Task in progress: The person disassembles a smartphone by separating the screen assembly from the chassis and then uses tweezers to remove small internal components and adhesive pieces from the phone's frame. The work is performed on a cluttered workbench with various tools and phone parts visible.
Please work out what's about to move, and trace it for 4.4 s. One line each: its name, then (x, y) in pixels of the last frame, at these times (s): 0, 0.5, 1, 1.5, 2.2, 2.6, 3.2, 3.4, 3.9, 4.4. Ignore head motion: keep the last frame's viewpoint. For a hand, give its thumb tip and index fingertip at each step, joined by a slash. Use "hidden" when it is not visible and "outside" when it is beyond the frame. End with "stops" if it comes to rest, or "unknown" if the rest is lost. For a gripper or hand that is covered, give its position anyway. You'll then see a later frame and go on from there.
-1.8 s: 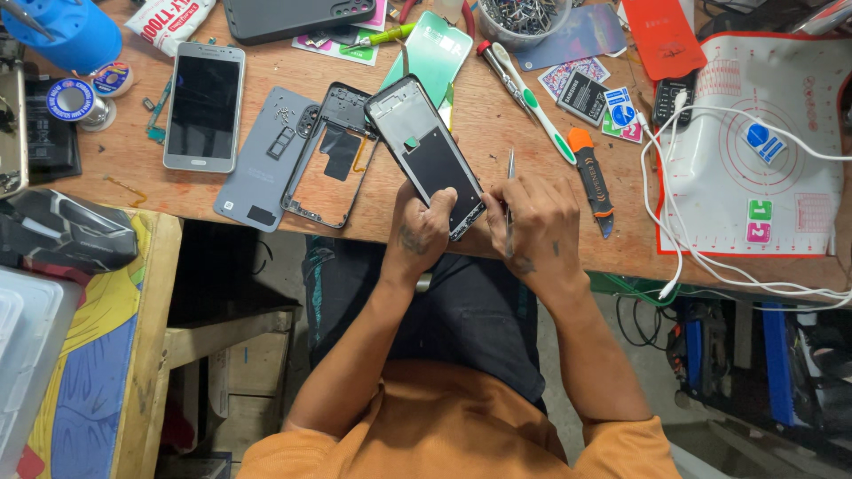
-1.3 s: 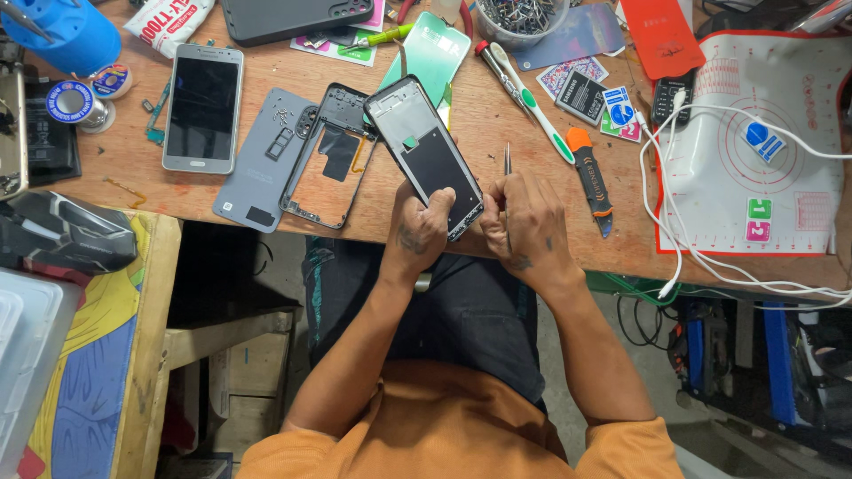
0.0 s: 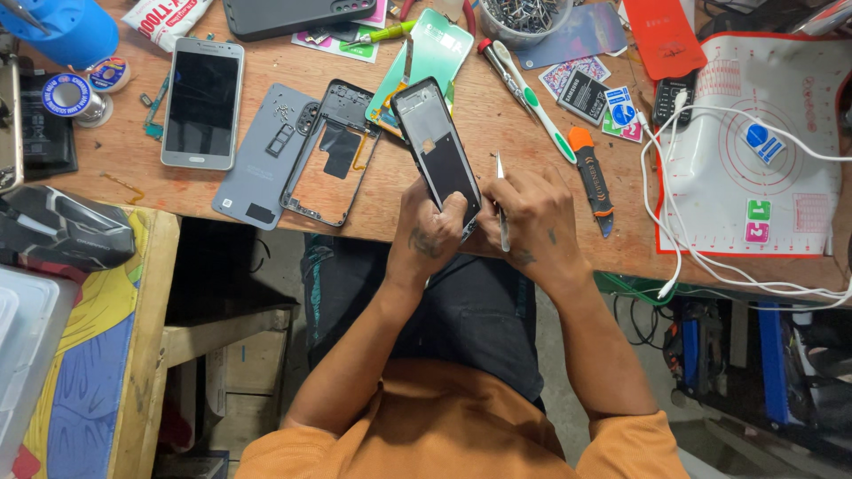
black and silver phone frame: (437, 156) (434, 155) (430, 159) (427, 161) (442, 172) (439, 173) (447, 157) (439, 165) (451, 180) (450, 180)
metal tweezers: (502, 204) (512, 196) (531, 190) (460, 99) outside outside outside stops
left hand: (454, 192)/(464, 190) (454, 191)/(459, 190) (451, 192)/(464, 179) (447, 188)/(456, 188) (447, 194)/(454, 189) (446, 197)/(450, 196) (450, 184)/(455, 186) (445, 188)/(449, 192) (454, 203)/(454, 196) (454, 208)/(460, 209)
right hand: (486, 204)/(487, 195) (494, 195)/(500, 191) (513, 177)/(513, 160) (401, 49)/(404, 47) outside outside (463, 100)/(462, 89) (406, 18)/outside outside outside

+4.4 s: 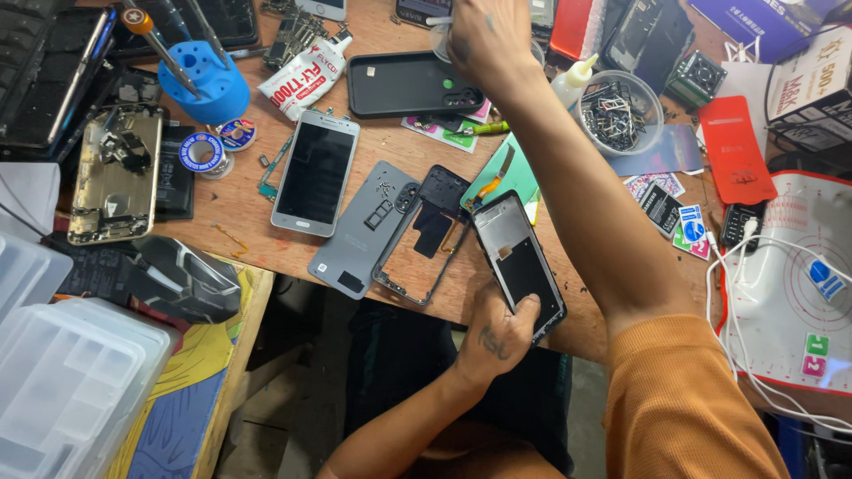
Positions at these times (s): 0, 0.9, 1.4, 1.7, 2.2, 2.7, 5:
black and silver phone frame: (518, 263) (534, 255) (535, 260) stops
metal tweezers: (453, 20) (658, 308) (661, 336) (653, 340) stops
left hand: (530, 301)/(534, 301) (551, 291)/(541, 255) (547, 307)/(519, 260) (552, 292)/(524, 254) (467, 23)/outside outside (537, 120)/(525, 92)
right hand: (465, 30)/(465, 9) (638, 269)/(623, 268) (648, 296)/(635, 291) (639, 301)/(625, 296) (632, 301)/(623, 296) (628, 300)/(622, 293) (629, 295)/(627, 290)

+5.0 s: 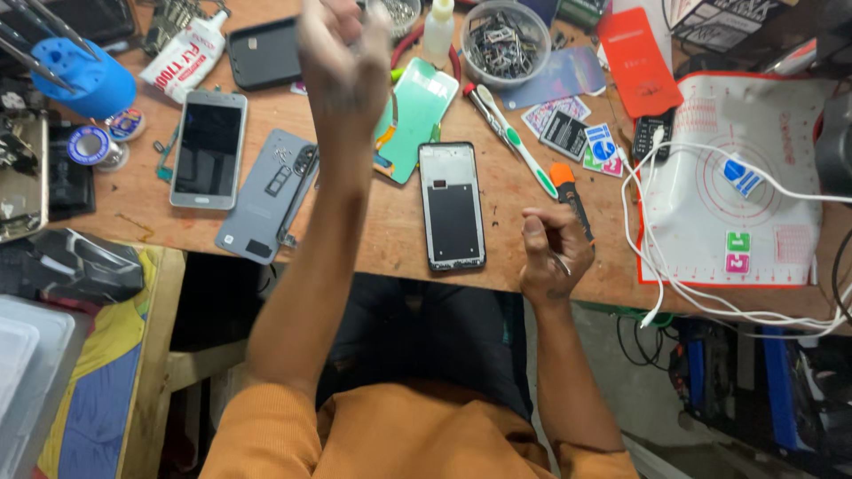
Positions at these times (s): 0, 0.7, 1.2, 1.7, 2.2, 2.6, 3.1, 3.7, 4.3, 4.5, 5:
metal tweezers: (556, 255) (506, 290) (527, 296) (529, 303) (516, 314) (515, 313) (495, 314) (509, 316) (498, 307) (518, 298) (502, 241)
left hand: (387, 46)/(376, 19) (443, 249)/(415, 202) (462, 235)/(446, 206) (455, 231)/(439, 204) (453, 230)/(438, 204) stops
right hand: (532, 218)/(531, 214) (495, 269)/(497, 257) (520, 277)/(511, 254) (517, 293)/(520, 275) (498, 294)/(513, 303) (498, 291)/(513, 303) (484, 291)/(496, 306) (497, 293)/(512, 305) (485, 287)/(502, 300) (500, 282)/(514, 288) (525, 271)/(502, 222)

